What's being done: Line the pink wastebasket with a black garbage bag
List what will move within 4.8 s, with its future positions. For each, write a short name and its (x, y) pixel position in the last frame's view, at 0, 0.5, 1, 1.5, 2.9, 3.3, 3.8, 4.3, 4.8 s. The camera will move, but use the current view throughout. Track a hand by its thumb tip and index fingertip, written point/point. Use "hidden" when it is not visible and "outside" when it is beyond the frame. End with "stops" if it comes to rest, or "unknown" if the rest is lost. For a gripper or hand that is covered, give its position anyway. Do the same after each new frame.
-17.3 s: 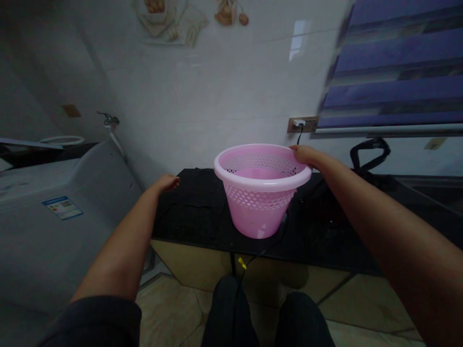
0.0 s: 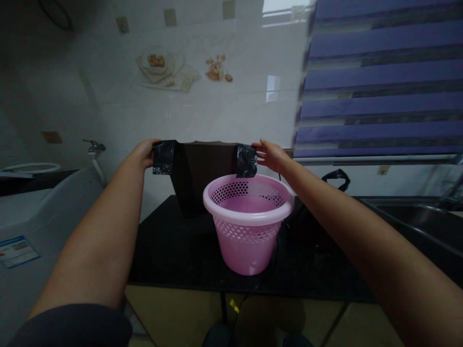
black garbage bag: (203, 170) (212, 167) (227, 165) (237, 164) (245, 173) (246, 177) (246, 180) (247, 182) (247, 184)
right hand: (259, 140)/(251, 145) (272, 141)/(263, 146) (285, 143)/(275, 149) (295, 146)/(287, 149) (299, 175)/(293, 171) (299, 182)/(294, 175) (299, 190)/(295, 182) (299, 195)/(296, 187) (300, 199)/(298, 190)

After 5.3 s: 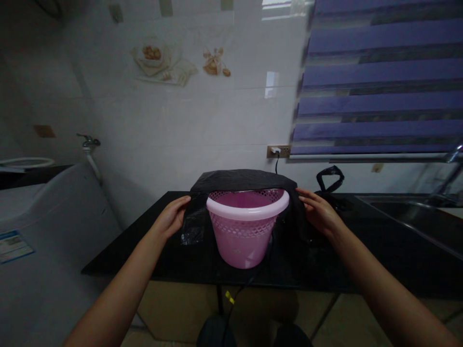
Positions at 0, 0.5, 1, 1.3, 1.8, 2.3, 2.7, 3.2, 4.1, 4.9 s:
black garbage bag: (243, 180) (244, 181) (245, 182) (245, 183) (245, 184) (245, 186) (246, 187) (247, 189) (247, 194) (248, 197)
left hand: (191, 200)/(194, 198) (192, 204)/(194, 202) (193, 207)/(194, 205) (194, 210)/(193, 209) (193, 215)/(192, 212) (194, 218)/(191, 217) (193, 221)/(192, 217) (192, 225)/(192, 220) (193, 230)/(191, 227) (194, 235)/(192, 232)
right hand: (298, 198)/(294, 189) (299, 201)/(297, 192) (302, 206)/(299, 196) (302, 209)/(300, 199) (301, 214)/(299, 203) (304, 218)/(300, 208) (305, 222)/(301, 211) (307, 226)/(303, 216) (310, 232)/(306, 222) (313, 235)/(308, 225)

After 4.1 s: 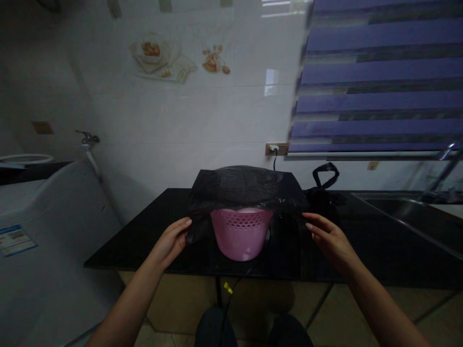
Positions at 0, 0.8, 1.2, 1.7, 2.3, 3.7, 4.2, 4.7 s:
black garbage bag: (245, 188) (246, 192) (246, 193) (245, 193) (235, 194) (229, 197) (231, 200) (232, 199)
left hand: (193, 222)/(191, 220) (194, 227)/(192, 224) (194, 228)/(192, 224) (195, 230)/(193, 225) (200, 232)/(198, 229) (193, 239)/(195, 240) (197, 239)/(199, 236) (199, 239)/(201, 238)
right hand: (304, 224)/(301, 215) (306, 226)/(303, 217) (309, 226)/(308, 215) (316, 223)/(315, 214) (267, 205)/(263, 199) (258, 202)/(255, 203) (258, 202)/(253, 200) (259, 199)/(255, 199)

